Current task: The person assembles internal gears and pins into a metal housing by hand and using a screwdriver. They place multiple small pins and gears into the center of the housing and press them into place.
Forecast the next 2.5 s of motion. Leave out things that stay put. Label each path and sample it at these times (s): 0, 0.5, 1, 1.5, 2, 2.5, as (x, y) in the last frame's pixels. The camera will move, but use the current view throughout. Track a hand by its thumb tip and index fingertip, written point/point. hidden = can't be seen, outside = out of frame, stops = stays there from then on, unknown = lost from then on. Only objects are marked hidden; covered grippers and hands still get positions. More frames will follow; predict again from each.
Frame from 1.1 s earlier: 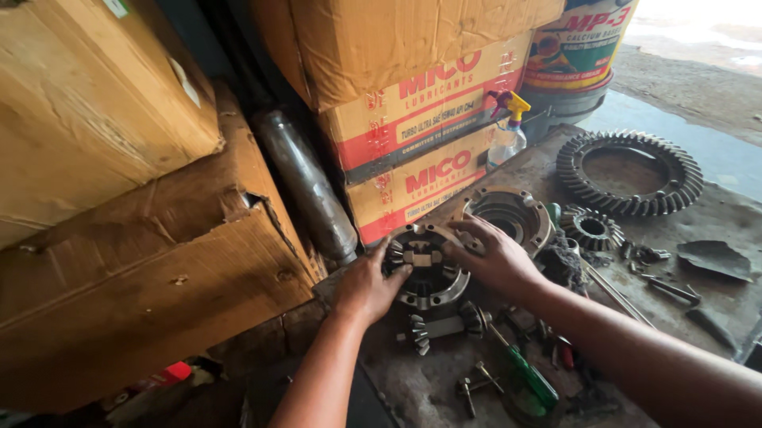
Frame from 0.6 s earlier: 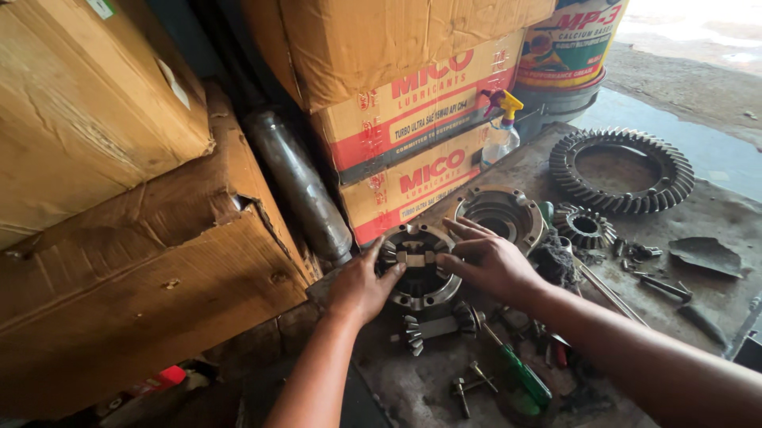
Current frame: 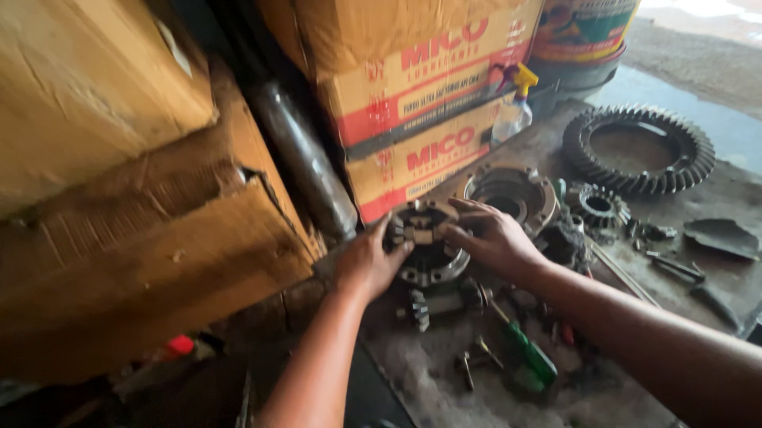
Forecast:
right hand: (446, 233)/(451, 220) (449, 222)/(456, 213) (452, 217)/(459, 206) (446, 224)/(454, 204) (448, 225)/(454, 212) (445, 232)/(448, 230)

